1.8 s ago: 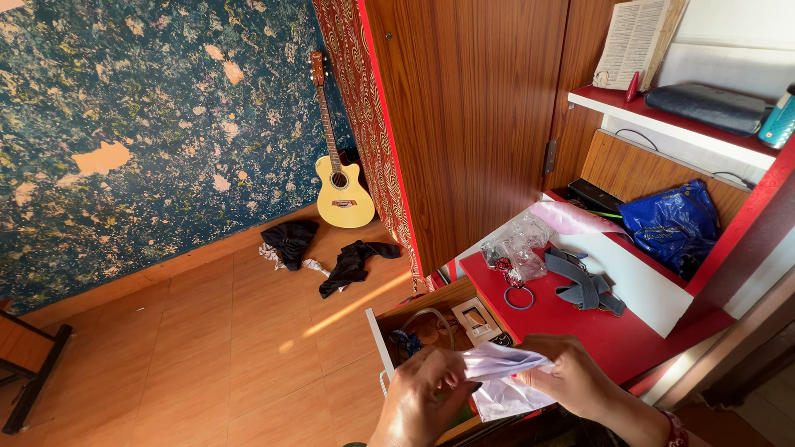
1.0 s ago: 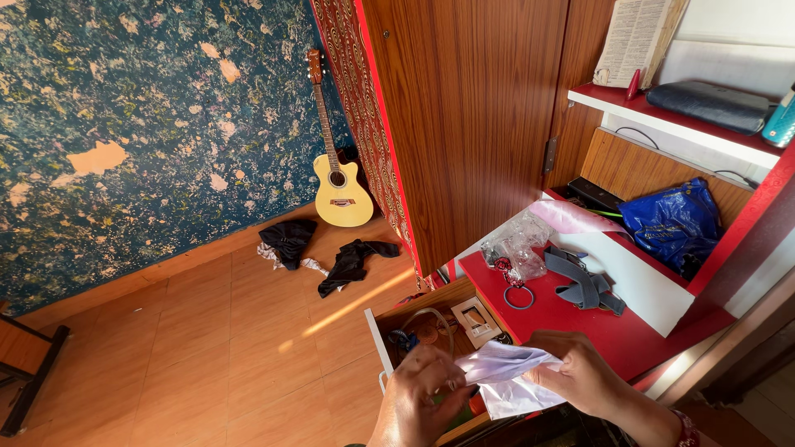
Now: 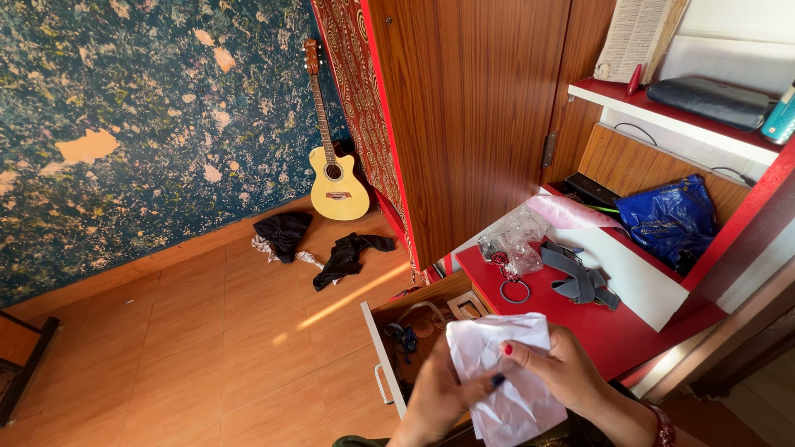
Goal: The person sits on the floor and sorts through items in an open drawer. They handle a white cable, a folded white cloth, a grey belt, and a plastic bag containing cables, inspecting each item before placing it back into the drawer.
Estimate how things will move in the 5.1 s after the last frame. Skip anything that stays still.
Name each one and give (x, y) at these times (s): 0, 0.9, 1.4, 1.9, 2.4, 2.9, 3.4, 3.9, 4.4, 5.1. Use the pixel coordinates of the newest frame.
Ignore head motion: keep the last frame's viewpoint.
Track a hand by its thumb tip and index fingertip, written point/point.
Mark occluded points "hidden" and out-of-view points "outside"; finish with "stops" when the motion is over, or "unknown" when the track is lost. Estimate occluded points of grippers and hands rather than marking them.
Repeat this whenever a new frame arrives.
white cloth: (507, 376) (499, 387) (505, 400) (499, 406) (497, 400) (499, 395) (500, 388) (502, 381) (501, 368) (493, 367)
left hand: (494, 377)/(480, 334) (465, 351)/(476, 351) (461, 350)/(474, 353) (470, 363)/(461, 368) (480, 363)/(471, 331) (471, 367)/(479, 357) (452, 364)/(475, 366) (483, 370)/(471, 353) (477, 354)/(475, 331) (462, 363)/(473, 367)
right hand: (508, 350)/(494, 339) (517, 346)/(503, 349) (532, 349)/(523, 350) (544, 369)/(519, 371) (520, 361)/(512, 361) (529, 362)/(514, 357) (539, 350)/(523, 357) (529, 364)/(522, 329) (528, 353)/(511, 341) (525, 362)/(508, 342)

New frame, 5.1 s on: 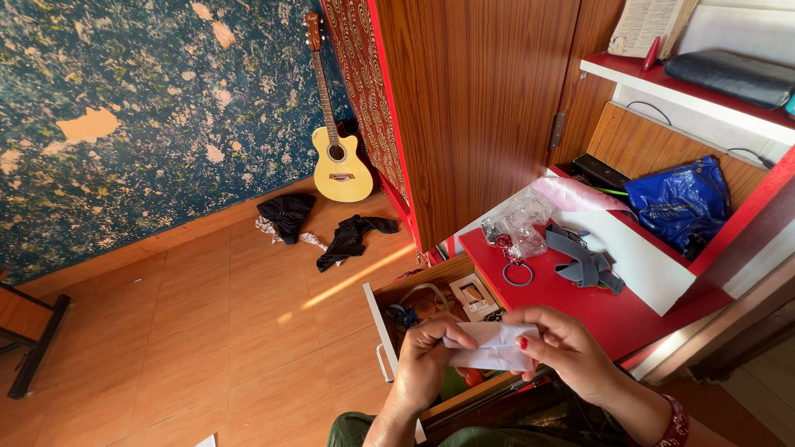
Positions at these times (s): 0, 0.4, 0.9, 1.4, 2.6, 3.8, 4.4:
white cloth: (492, 346) (492, 334) (490, 325) hidden (454, 314) hidden hidden
left hand: (461, 342)/(472, 347) (476, 327)/(478, 319) (469, 334)/(467, 308) (450, 334)/(470, 318) (425, 323)/(424, 317) (426, 386)/(443, 384) (444, 356)/(447, 348)
right hand: (524, 342)/(507, 322) (521, 336)/(510, 321) (529, 330)/(516, 324) (482, 323)/(474, 309) (480, 310)/(469, 298) (470, 395)/(458, 404) (542, 315)/(546, 299)

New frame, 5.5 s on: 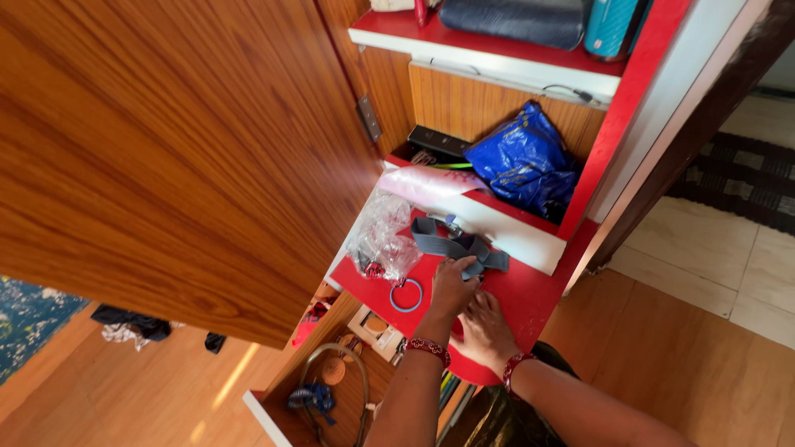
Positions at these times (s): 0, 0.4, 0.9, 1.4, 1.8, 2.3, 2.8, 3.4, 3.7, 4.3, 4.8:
grey belt: (457, 247) (441, 209) (284, 446) outside outside outside outside outside outside outside outside
left hand: (477, 279)/(472, 257) (447, 234)/(447, 203) outside/(268, 390) outside outside outside outside outside outside outside outside
right hand: (446, 333)/(453, 291) (440, 330)/(446, 290) (432, 314)/(407, 306) (373, 409)/(372, 417) (351, 327)/(341, 332) outside outside outside outside outside/(256, 441) outside

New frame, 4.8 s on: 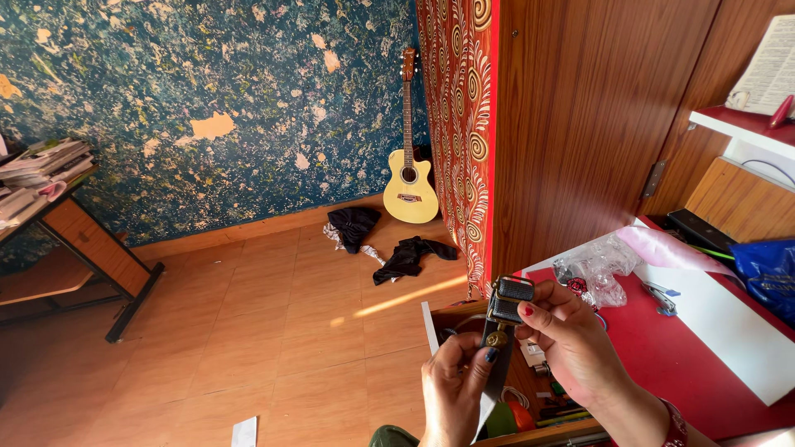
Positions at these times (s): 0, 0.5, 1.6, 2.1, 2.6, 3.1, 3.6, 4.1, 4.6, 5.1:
grey belt: (504, 318) (512, 313) (365, 342) (443, 329) (470, 297) (440, 331) (455, 343) (467, 333) (475, 335) (479, 349)
left hand: (491, 350)/(485, 346) (501, 377)/(498, 365) (242, 312)/(232, 291) (292, 341)/(291, 339) (355, 371)/(355, 372) (350, 345)/(338, 339) (441, 370)/(453, 348) (467, 359)/(468, 358) (474, 347)/(457, 373) (478, 383)/(480, 350)
right hand: (529, 307)/(526, 299) (544, 290)/(538, 284) (499, 360)/(486, 353) (551, 316)/(528, 306) (558, 318)/(533, 282) (517, 317)/(504, 337) (466, 335)/(448, 306) (495, 316)/(472, 296) (494, 347)/(480, 323) (501, 331)/(489, 328)

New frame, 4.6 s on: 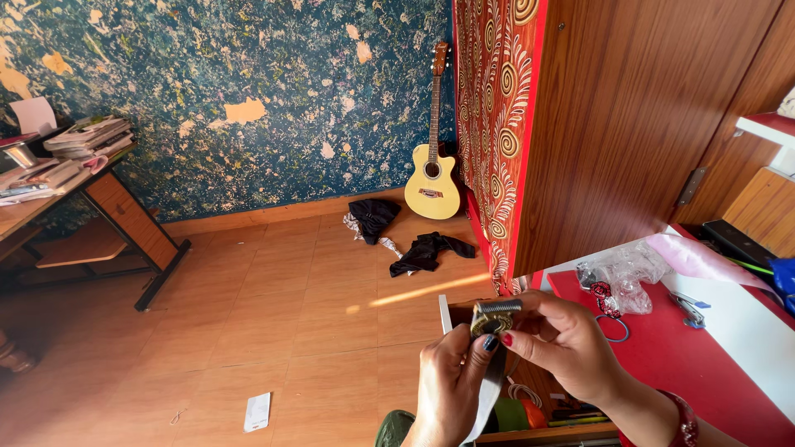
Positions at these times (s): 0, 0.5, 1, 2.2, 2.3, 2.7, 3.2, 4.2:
grey belt: (494, 325) (500, 338) (499, 333) (530, 320) (549, 303) (592, 249) (610, 281) (601, 314)
left hand: (492, 337)/(472, 361) (498, 370)/(499, 340) (490, 356)/(498, 355) (506, 333)/(503, 318) (519, 326)/(518, 310) (562, 277)/(565, 246) (591, 297)/(589, 267) (593, 339)/(583, 271)
right hand: (513, 338)/(500, 314) (523, 323)/(513, 317) (520, 320)/(518, 305) (550, 339)/(531, 327) (569, 322)/(549, 303) (603, 274)/(604, 237) (626, 286)/(625, 270) (643, 312)/(625, 281)

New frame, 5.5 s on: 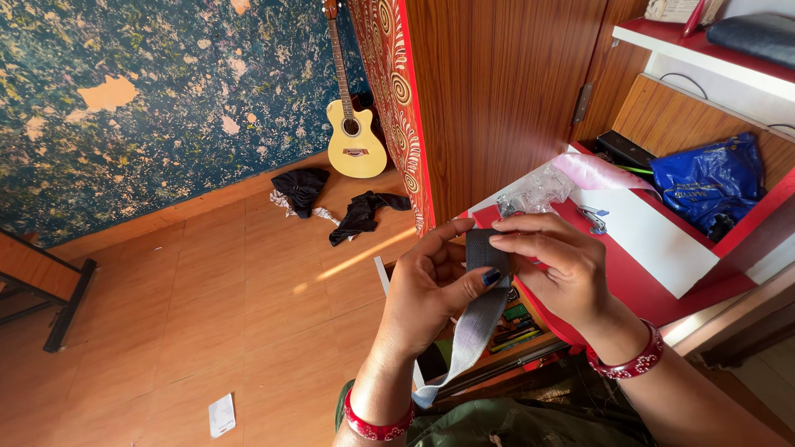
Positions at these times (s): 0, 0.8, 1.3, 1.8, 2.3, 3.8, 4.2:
grey belt: (487, 261) (480, 256) (506, 226) (550, 189) (518, 190) (497, 246) (492, 278)
left hand: (487, 276)/(470, 221) (477, 280)/(458, 230) (501, 294)/(494, 254) (521, 306)/(502, 240) (483, 249)/(482, 208) (501, 286)/(476, 225) (463, 271)/(479, 217)
right hand: (500, 258)/(497, 239) (494, 278)/(482, 262) (513, 235)/(510, 209) (566, 220)/(555, 182) (527, 228)/(509, 203) (520, 262)/(500, 207) (521, 284)/(494, 215)

